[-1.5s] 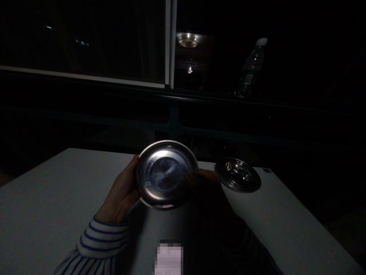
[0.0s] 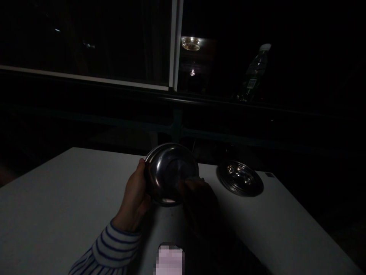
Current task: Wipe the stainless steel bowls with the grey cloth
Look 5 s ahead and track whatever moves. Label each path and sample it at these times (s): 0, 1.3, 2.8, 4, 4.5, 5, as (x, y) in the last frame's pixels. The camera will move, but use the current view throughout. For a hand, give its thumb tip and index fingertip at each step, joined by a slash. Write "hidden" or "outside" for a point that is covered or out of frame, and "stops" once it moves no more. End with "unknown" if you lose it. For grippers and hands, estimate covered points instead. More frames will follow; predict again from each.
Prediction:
stainless steel bowl: (172, 174) (180, 190) (181, 187) (178, 186) (176, 184) (175, 183)
grey cloth: (194, 180) (194, 172) (188, 183) (186, 181) (190, 177) (186, 182)
left hand: (147, 161)/(157, 164) (167, 167)/(175, 174) (164, 165)/(169, 175) (161, 163)/(167, 173) stops
right hand: (183, 203)/(176, 187) (180, 196)/(181, 177) (187, 200)/(181, 187) (191, 192)/(186, 180) (193, 191)/(187, 179) (187, 195)/(181, 183)

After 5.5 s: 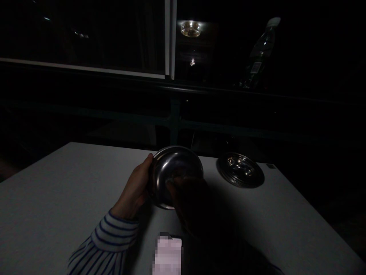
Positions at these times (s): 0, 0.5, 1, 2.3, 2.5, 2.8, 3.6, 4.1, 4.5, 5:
stainless steel bowl: (176, 176) (173, 172) (175, 172) (178, 173) (175, 171) (171, 167) stops
grey cloth: (173, 181) (173, 180) (171, 183) (173, 181) (173, 181) (179, 182) (183, 182) (183, 189) (190, 174) (190, 178)
left hand: (155, 156)/(162, 164) (152, 154)/(159, 162) (154, 154)/(161, 163) (151, 152)/(159, 161) (150, 153)/(158, 160) (148, 152)/(156, 159) (144, 151)/(153, 158) (145, 151)/(154, 158) stops
right hand: (182, 191)/(173, 178) (177, 195)/(170, 182) (175, 194)/(168, 182) (176, 195)/(170, 183) (178, 196)/(172, 184) (180, 195)/(174, 185) (186, 193)/(179, 184) (189, 192)/(182, 184) (192, 187)/(187, 178) (195, 183)/(189, 176)

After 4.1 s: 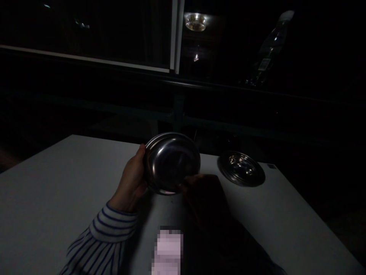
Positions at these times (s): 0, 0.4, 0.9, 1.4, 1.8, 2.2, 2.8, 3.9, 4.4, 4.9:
stainless steel bowl: (172, 163) (174, 164) (172, 165) (175, 167) (174, 166) (178, 172) (180, 174) (177, 172) stops
grey cloth: (184, 184) (191, 169) (191, 173) (194, 166) (192, 169) (193, 164) (190, 166) (195, 165) (194, 166) (177, 180)
left hand: (147, 145)/(156, 153) (149, 145)/(158, 153) (149, 146)/(158, 153) (151, 147)/(160, 154) (151, 147)/(161, 154) (160, 150)/(168, 159) (163, 151)/(170, 160) (160, 151)/(167, 161) (158, 150)/(165, 159) (157, 149)/(165, 159)
right hand: (190, 188)/(183, 179) (193, 183)/(188, 173) (196, 179)/(190, 171) (197, 178)/(192, 169) (197, 178)/(191, 169) (193, 179)/(189, 166) (189, 182)/(184, 168) (197, 177)/(193, 166) (198, 176)/(193, 167) (180, 193)/(174, 181)

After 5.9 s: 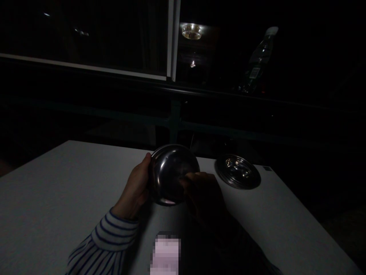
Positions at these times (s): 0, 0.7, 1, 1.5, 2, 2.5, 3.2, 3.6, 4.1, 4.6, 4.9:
stainless steel bowl: (174, 174) (176, 175) (178, 178) (179, 181) (181, 182) (180, 180) (179, 177) (179, 181) stops
grey cloth: (184, 179) (178, 174) (177, 179) (186, 169) (178, 177) (174, 179) (169, 185) (185, 169) (178, 177) (181, 171) (183, 170)
left hand: (152, 155)/(161, 162) (158, 157)/(166, 166) (159, 157)/(168, 165) (164, 158)/(173, 166) (169, 160)/(176, 169) (167, 160)/(174, 170) (160, 157)/(169, 164) (162, 158)/(172, 165) (158, 156)/(167, 164) stops
right hand: (186, 191)/(180, 180) (182, 190)/(177, 174) (182, 192)/(177, 177) (184, 188)/(180, 173) (180, 192)/(177, 178) (177, 193)/(173, 179) (174, 196)/(165, 187) (184, 187)/(180, 172) (182, 191)/(175, 179) (187, 184)/(181, 171) (188, 183)/(182, 170)

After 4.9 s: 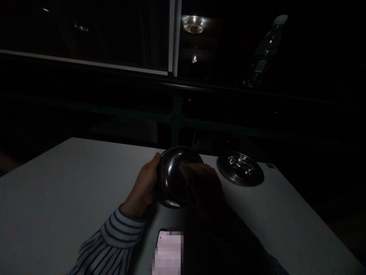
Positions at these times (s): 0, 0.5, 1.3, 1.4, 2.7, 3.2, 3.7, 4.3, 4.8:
stainless steel bowl: (180, 176) (172, 167) (176, 170) (177, 171) (177, 173) (180, 175) (179, 173) (181, 176) (174, 188)
grey cloth: (185, 167) (181, 174) (201, 163) (205, 168) (191, 164) (194, 162) (187, 163) (193, 163) (182, 171)
left hand: (163, 154)/(171, 160) (149, 150)/(158, 156) (155, 150)/(165, 158) (155, 150)/(164, 158) (158, 155)/(168, 159) (159, 157)/(170, 160) (159, 156)/(168, 161) (160, 158)/(171, 163) (155, 170)/(166, 175)
right hand: (191, 179)/(185, 167) (185, 190)/(178, 177) (202, 171)/(198, 158) (210, 166)/(206, 157) (192, 180)/(190, 159) (185, 180)/(183, 162) (179, 183)/(175, 167) (177, 187)/(174, 168) (170, 194)/(165, 175)

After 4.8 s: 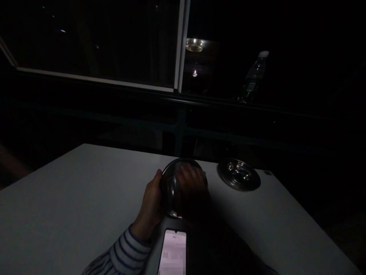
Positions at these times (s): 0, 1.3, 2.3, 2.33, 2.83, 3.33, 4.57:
stainless steel bowl: (181, 188) (183, 187) (178, 195) (181, 192) (178, 192) (174, 196) (171, 195)
grey cloth: (188, 172) (181, 189) (176, 185) (177, 184) (175, 182) (173, 179) (171, 174)
left hand: (164, 172)/(174, 177) (158, 178)/(169, 177) (157, 177)/(169, 189) (157, 177)/(168, 189) (152, 178)/(166, 189) (155, 176)/(168, 188) (154, 177)/(164, 184)
right hand: (178, 192)/(174, 175) (169, 212)/(162, 193) (170, 195)/(166, 181) (168, 198)/(163, 184) (162, 201)/(157, 188) (171, 187)/(165, 175) (168, 180)/(161, 169)

